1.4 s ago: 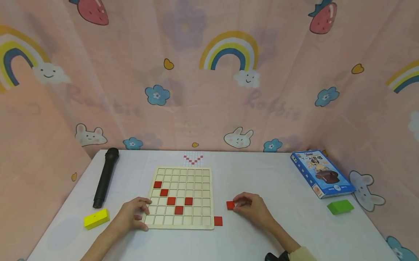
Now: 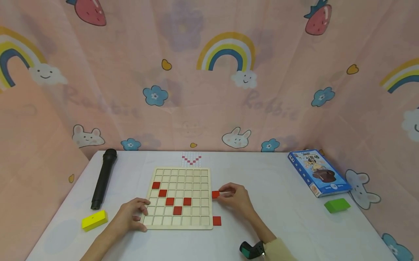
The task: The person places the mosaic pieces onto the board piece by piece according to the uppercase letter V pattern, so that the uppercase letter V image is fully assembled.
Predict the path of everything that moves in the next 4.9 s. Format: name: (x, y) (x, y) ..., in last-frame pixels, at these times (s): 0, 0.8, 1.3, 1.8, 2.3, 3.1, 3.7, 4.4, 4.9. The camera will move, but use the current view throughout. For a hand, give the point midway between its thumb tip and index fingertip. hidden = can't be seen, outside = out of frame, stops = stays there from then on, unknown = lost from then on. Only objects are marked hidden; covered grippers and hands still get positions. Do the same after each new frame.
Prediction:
red square mosaic tile: (215, 194) (203, 193) (201, 193) (198, 193) stops
red square mosaic tile: (217, 221) (217, 221) (217, 221) (217, 221) (217, 221) (217, 221) (217, 221) (221, 215) (225, 208)
right hand: (224, 193) (212, 191) (209, 191) (207, 191) (207, 190) (225, 210) (225, 218) (229, 213) (233, 205)

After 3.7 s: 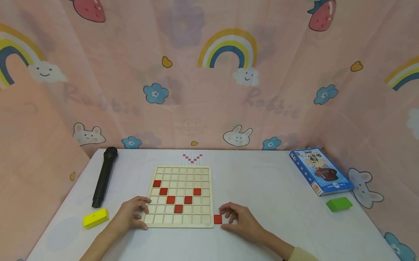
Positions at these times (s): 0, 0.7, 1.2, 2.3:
red square mosaic tile: (218, 219) (222, 214) (226, 207) (218, 187)
right hand: (226, 217) (230, 211) (234, 204) (227, 184)

